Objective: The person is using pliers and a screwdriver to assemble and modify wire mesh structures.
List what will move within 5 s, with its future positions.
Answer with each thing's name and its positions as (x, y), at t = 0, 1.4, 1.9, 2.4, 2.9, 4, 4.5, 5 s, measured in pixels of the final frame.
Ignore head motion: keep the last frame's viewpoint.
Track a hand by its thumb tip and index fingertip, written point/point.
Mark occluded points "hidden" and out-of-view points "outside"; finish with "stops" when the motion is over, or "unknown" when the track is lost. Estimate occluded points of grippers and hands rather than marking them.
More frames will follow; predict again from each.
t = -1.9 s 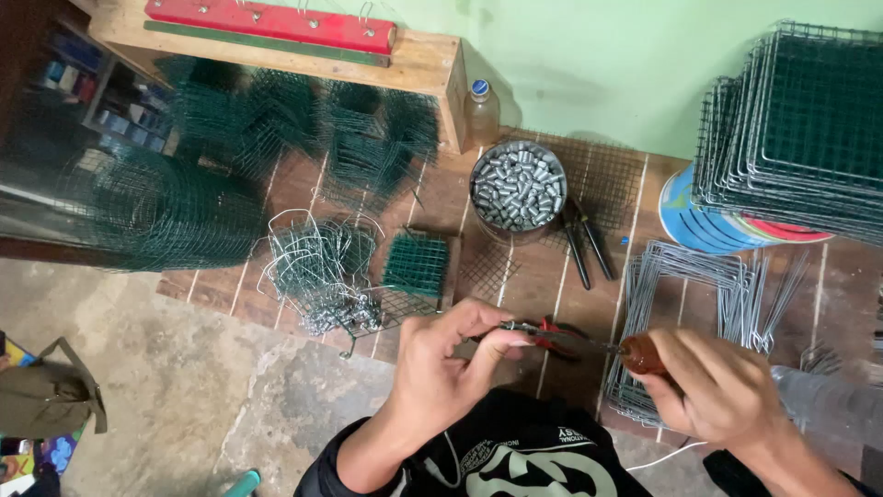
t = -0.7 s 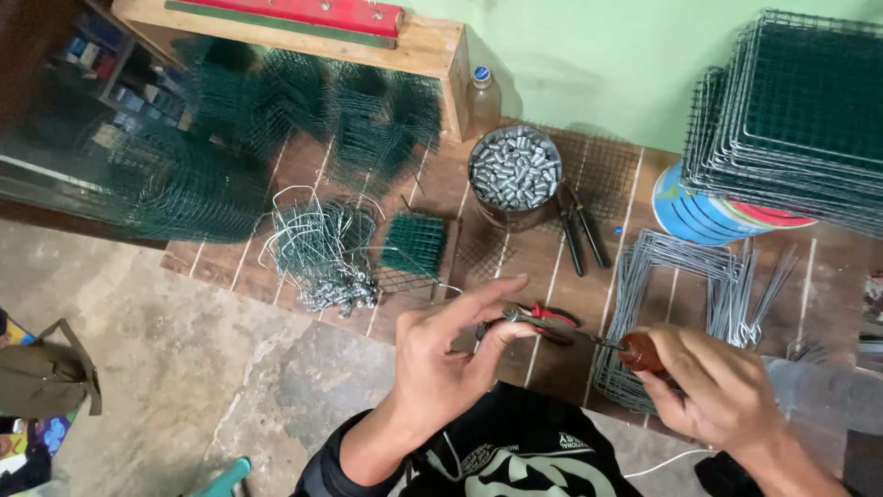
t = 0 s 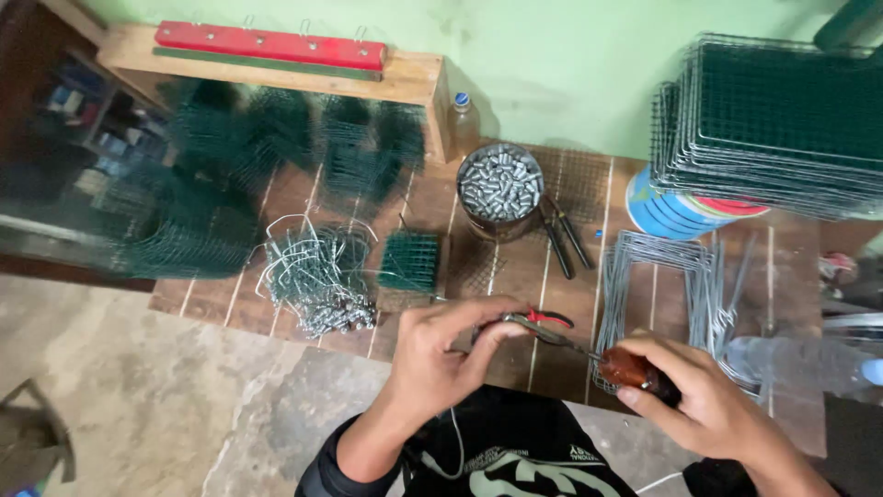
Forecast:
screwdriver with orange and black handle: (608, 362) (601, 332) (589, 328) (598, 314) (599, 342) (626, 342) (633, 332) (624, 358)
wire-framed green mesh piece with metal weight: (421, 293) (385, 234) (388, 218) (410, 215) (420, 215) (428, 211) (430, 219) (435, 221)
left hand: (516, 326)/(518, 303) (486, 280)/(477, 223) (489, 268)/(483, 211) (509, 264)/(504, 209) (517, 266)/(510, 203) (549, 271)/(514, 274) (559, 267)/(520, 275) (560, 275)/(535, 280)
right hand: (624, 393)/(618, 350) (619, 361)/(636, 323) (607, 356)/(602, 311) (612, 330)/(618, 294) (619, 378)/(619, 334) (646, 376)/(668, 336) (636, 358)/(665, 319) (645, 395)/(650, 362)

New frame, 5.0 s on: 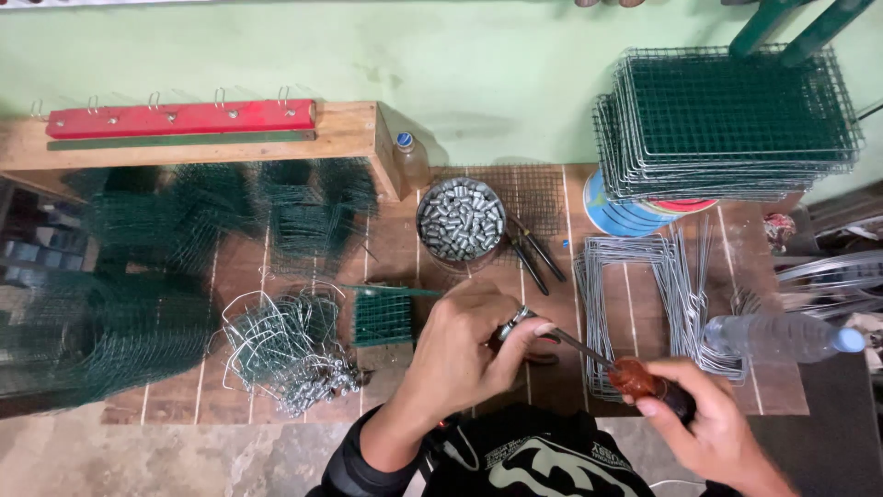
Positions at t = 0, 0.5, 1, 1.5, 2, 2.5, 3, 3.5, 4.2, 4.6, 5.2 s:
screwdriver with orange and black handle: (617, 370) (624, 364) (616, 366) (613, 370) (620, 359) (607, 346) (563, 338) (552, 332) (563, 328) (556, 323) (558, 317)
red-handled long-nose pliers: (539, 348) (539, 348) (539, 348) (539, 348) (539, 348) (539, 348) (539, 348) (539, 348) (539, 348) (539, 348) (517, 336)
wire-framed green mesh piece with metal weight: (407, 291) (416, 290) (411, 297) (415, 299) (411, 307) (412, 314) (421, 314) (420, 306) (402, 320) (413, 332) (410, 332)
left hand: (545, 324)/(521, 331) (558, 338)/(530, 335) (560, 343)/(525, 340) (562, 349)/(522, 343) (564, 354)/(528, 348) (550, 355)/(544, 312) (524, 344)/(523, 308) (517, 327)/(503, 307) (489, 321)/(477, 263) (492, 332)/(483, 266) (526, 352)/(501, 276)
right hand: (644, 404)/(642, 370) (661, 421)/(656, 359) (642, 408)/(650, 358) (648, 406)/(650, 361) (649, 364)/(661, 341) (629, 371)/(640, 339) (595, 358)/(602, 330) (557, 342)/(576, 330) (578, 348)/(576, 326) (567, 346)/(563, 321) (531, 372)/(519, 346)

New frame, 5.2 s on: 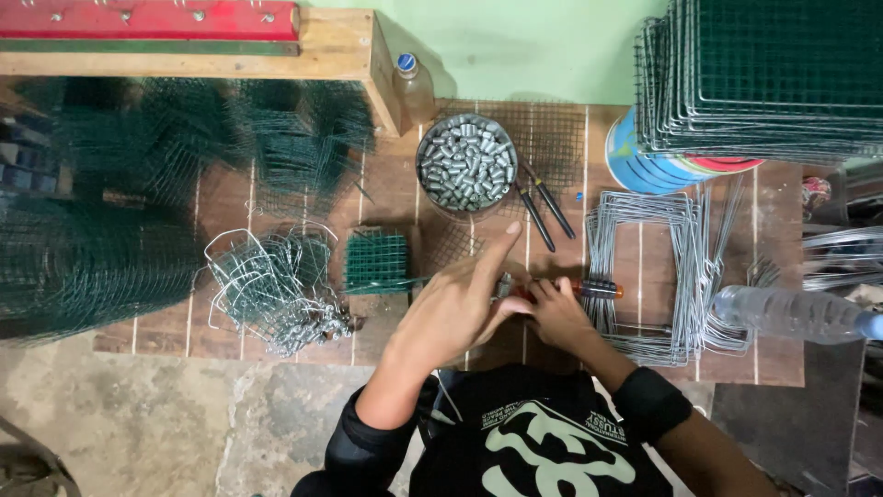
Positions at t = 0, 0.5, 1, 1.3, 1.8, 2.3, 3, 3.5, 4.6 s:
red-handled long-nose pliers: (524, 294) (561, 296) (651, 263) (647, 284) (637, 291) (626, 290) (625, 290) (627, 288) (762, 264)
wire-framed green mesh piece with metal weight: (404, 283) (412, 270) (420, 262) (436, 254) (438, 255) (441, 255) (444, 255) (443, 259) (449, 225)
left hand: (532, 310)/(511, 225) (540, 293)/(533, 211) (550, 289)/(530, 198) (549, 299)/(550, 204) (552, 300)/(555, 203) (550, 304)/(570, 214) (551, 313)/(577, 221) (546, 323)/(592, 228) (574, 275)/(578, 239)
right hand: (530, 323)/(520, 296) (541, 327)/(542, 311) (628, 324)/(635, 322) (624, 341)/(633, 329) (620, 344)/(633, 334) (606, 344)/(619, 339) (603, 354)/(644, 334) (586, 350)/(604, 310) (604, 344)/(610, 306)

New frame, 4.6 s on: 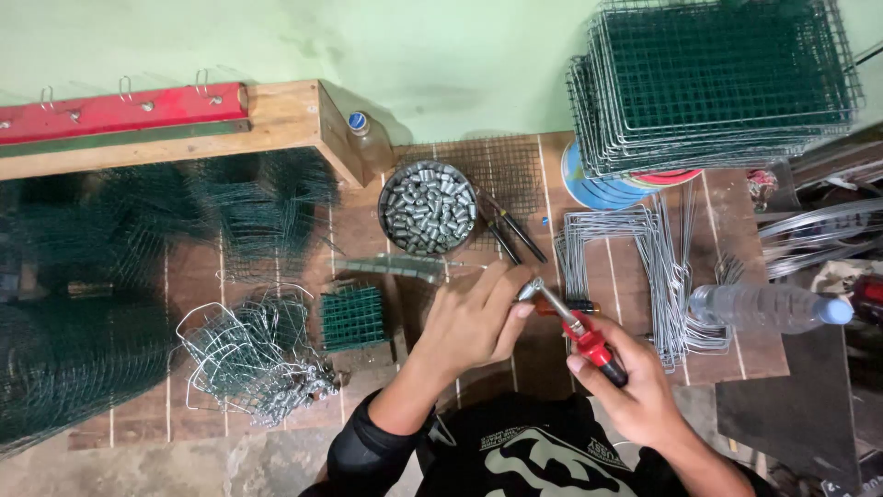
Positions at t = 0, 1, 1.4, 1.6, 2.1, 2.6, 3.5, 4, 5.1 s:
red-handled long-nose pliers: (578, 329) (571, 351) (567, 345) (563, 343) (566, 351) (575, 340) (564, 367) (569, 364) (558, 355)
wire-framed green mesh piece with metal weight: (408, 269) (408, 272) (408, 275) (405, 269) (410, 272) (433, 272) (464, 286) (480, 290) (495, 264)
left hand: (532, 302)/(531, 268) (517, 336)/(520, 319) (517, 341)/(519, 319) (513, 338)/(505, 324) (513, 340)/(519, 321) (494, 337)/(500, 324) (480, 388)/(495, 373) (493, 388)/(501, 375) (498, 354)/(510, 350)
right hand: (576, 363)/(576, 324) (562, 359)/(565, 324) (564, 361)/(562, 318) (560, 364)/(558, 314) (559, 361)/(564, 326) (576, 371)/(576, 306) (564, 370)/(573, 323) (567, 355)/(576, 329) (550, 361)/(566, 320)

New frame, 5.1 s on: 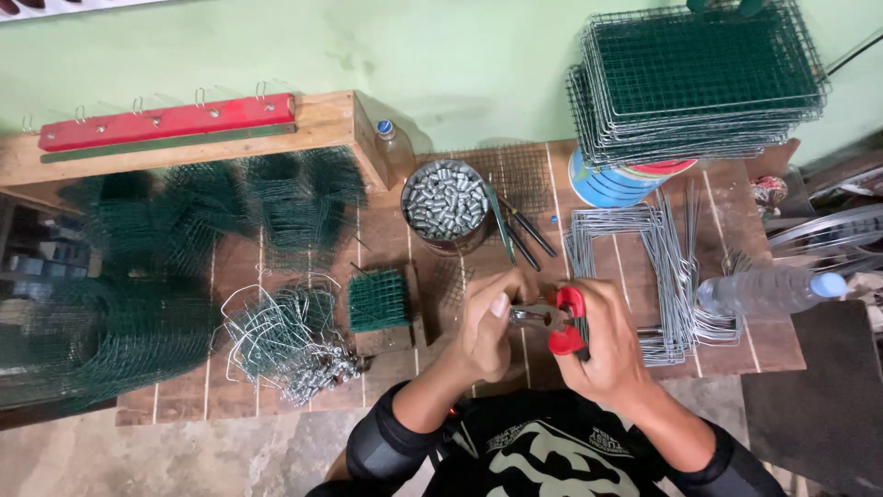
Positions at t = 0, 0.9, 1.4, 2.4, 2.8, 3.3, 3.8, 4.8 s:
red-handled long-nose pliers: (563, 320) (547, 319) (548, 313) (552, 304) (554, 304) (560, 312) (563, 306) (549, 255)
wire-framed green mesh piece with metal weight: (501, 228) (393, 239) (383, 250) (420, 285) (422, 284) (414, 288) (400, 292) (466, 263)
left hand: (503, 300)/(516, 309) (515, 332)/(505, 297) (507, 317)/(492, 293) (473, 262)/(482, 242) (505, 265)/(485, 244) (509, 275)/(488, 255) (498, 290)/(490, 272) (514, 388)/(524, 362)
right hand: (556, 328)/(569, 285) (541, 342)/(543, 276) (549, 342)/(549, 276) (548, 341)/(550, 281) (553, 341)/(556, 287) (567, 343)/(559, 292) (571, 329)/(570, 281) (541, 291)/(524, 259)

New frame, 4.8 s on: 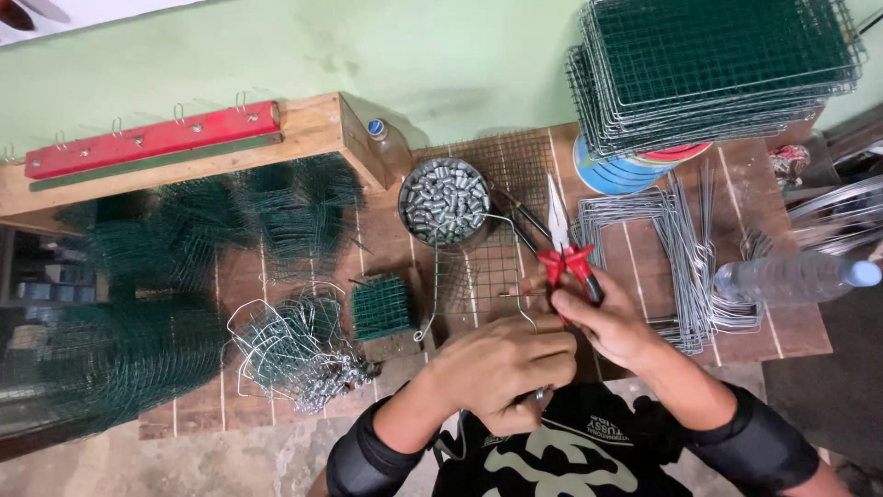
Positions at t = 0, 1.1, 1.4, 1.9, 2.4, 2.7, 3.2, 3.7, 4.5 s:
red-handled long-nose pliers: (564, 257) (612, 238) (632, 242) (645, 235) (695, 224) (695, 226) (694, 210) (614, 219) (589, 268)
wire-framed green mesh piece with metal weight: (477, 273) (521, 239) (541, 221) (561, 212) (583, 228) (583, 232) (587, 229) (544, 291) (463, 256)
left hand: (535, 404)/(544, 378) (541, 329)/(527, 285) (541, 312)/(529, 283) (533, 300)/(534, 280) (537, 294)/(533, 289) (541, 298)/(529, 303) (543, 320)/(549, 269) (516, 306)/(513, 271) (452, 249)/(451, 236)
right hand: (558, 296)/(538, 261) (559, 277)/(576, 238) (569, 271)/(595, 239) (586, 264)/(611, 233) (619, 250)/(656, 215) (621, 249)/(650, 216) (630, 242)/(661, 200) (584, 257)/(582, 229) (553, 323)/(551, 281)

